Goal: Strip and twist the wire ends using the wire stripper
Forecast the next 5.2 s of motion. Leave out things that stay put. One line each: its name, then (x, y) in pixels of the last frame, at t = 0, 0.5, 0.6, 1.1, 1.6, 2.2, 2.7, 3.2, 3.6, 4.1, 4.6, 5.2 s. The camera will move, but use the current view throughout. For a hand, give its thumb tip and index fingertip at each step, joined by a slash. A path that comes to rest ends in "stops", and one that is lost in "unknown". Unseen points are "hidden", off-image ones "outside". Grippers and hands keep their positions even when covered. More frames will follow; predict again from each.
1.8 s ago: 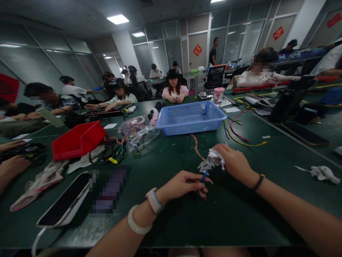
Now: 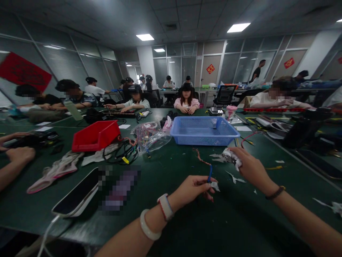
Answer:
wire stripper with tissue-wrapped handles: (227, 157) (230, 167) (227, 167) (245, 158) (224, 169) (221, 169) (218, 165) stops
blue wire with twisted bare copper end: (207, 164) (198, 161) (198, 161) (199, 165) stops
left hand: (214, 187)/(218, 183) (211, 186)/(212, 180) (210, 186)/(211, 181) (207, 182)/(203, 181) (218, 190)/(210, 178) (219, 191)/(213, 185) (213, 180)/(213, 184) (214, 184)/(216, 177) (217, 190)/(217, 185) (216, 190)/(215, 183) (217, 191)/(216, 185) (219, 194)/(216, 187)
right hand: (238, 161)/(228, 151) (240, 169)/(231, 159) (239, 170)/(230, 159) (233, 165)/(228, 162) (218, 178)/(214, 180) (220, 182)/(218, 182) (221, 173)/(228, 190) (222, 174)/(231, 191) (223, 174)/(233, 193) (223, 180)/(228, 189) (219, 184)/(221, 184) (218, 183)/(217, 183)

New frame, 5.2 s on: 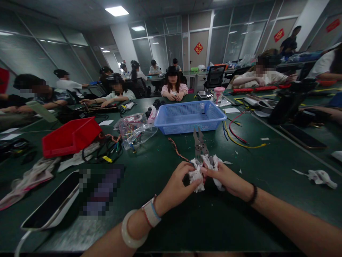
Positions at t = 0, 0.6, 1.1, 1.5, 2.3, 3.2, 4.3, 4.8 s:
wire stripper with tissue-wrapped handles: (202, 153) (203, 153) (201, 155) (203, 152) (214, 151) (222, 146) (215, 151) (212, 152)
blue wire with twisted bare copper end: (182, 157) (182, 157) (182, 157) (182, 157) (182, 157) (183, 153) (201, 161) (188, 149)
left hand: (201, 182)/(199, 174) (197, 173)/(190, 168) (198, 176)/(200, 174) (204, 184)/(202, 174) (201, 178)/(199, 166) (187, 166)/(189, 167) (195, 169)/(201, 175) (191, 169)/(196, 169)
right hand: (201, 171)/(201, 170) (201, 175)/(202, 173) (200, 177)/(200, 171) (201, 177)/(198, 165) (207, 168)/(202, 165) (212, 155)/(210, 155) (221, 154)/(216, 145) (220, 156)/(216, 148)

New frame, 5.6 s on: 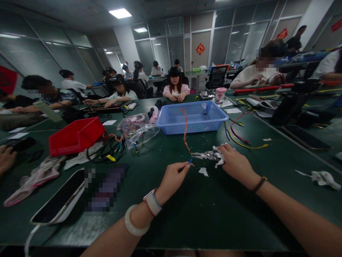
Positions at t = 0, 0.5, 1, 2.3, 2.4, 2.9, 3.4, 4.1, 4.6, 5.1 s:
blue wire with twisted bare copper end: (188, 147) (186, 147) (184, 148) stops
left hand: (190, 166)/(193, 165) (190, 165)/(193, 169) (192, 168)/(194, 172) stops

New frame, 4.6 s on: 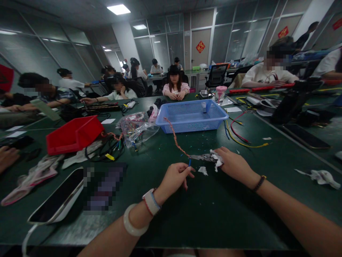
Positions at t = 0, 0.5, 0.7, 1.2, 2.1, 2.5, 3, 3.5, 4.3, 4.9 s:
right hand: (220, 160)/(213, 154) (220, 161)/(213, 154) (219, 161)/(213, 154) (220, 161)/(214, 155) (219, 161)/(213, 154) (219, 161)/(213, 154) (220, 161)/(213, 154) (220, 158)/(214, 151) (221, 156)/(214, 149) (222, 156)/(215, 145)

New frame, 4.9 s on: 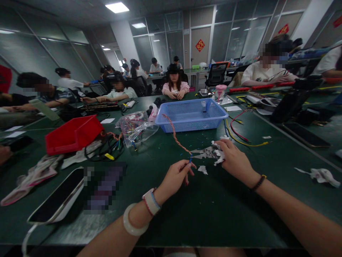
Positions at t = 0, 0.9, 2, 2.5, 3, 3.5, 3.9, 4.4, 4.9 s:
wire stripper with tissue-wrapped handles: (211, 152) (208, 156) (206, 160) (207, 159) (219, 148) (211, 153) (209, 155) stops
blue wire with twisted bare copper end: (183, 147) (198, 152) (198, 153) (200, 153) (189, 148) (186, 144) (188, 145) (186, 145) (193, 144)
right hand: (222, 155)/(215, 144) (220, 157)/(211, 146) (222, 165)/(206, 151) (220, 161)/(208, 149) (224, 153)/(217, 141) (224, 157)/(214, 146) (221, 157)/(213, 148) stops

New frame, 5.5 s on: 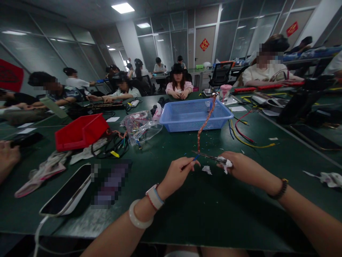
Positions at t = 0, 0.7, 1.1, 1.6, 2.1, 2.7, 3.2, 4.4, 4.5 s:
wire stripper with tissue-wrapped handles: (217, 160) (212, 172) (210, 168) (211, 171) (226, 146) (213, 155) (212, 155) (213, 160) (214, 160)
blue wire with twisted bare copper end: (199, 137) (194, 153) (197, 148) (189, 142) (199, 150) (204, 160) (204, 160) (198, 163) (198, 163)
left hand: (194, 163)/(200, 164) (193, 161)/(194, 170) (193, 160)/(195, 165) (185, 154)/(189, 157) (194, 161)/(199, 164) (198, 168)/(202, 172) stops
right hand: (223, 165)/(219, 166) (215, 189)/(219, 197) (214, 186)/(213, 193) (218, 184)/(208, 186) (227, 154)/(222, 143) (224, 157)/(215, 143) (224, 159)/(213, 144) (222, 155)/(218, 152) (223, 156)/(219, 153)

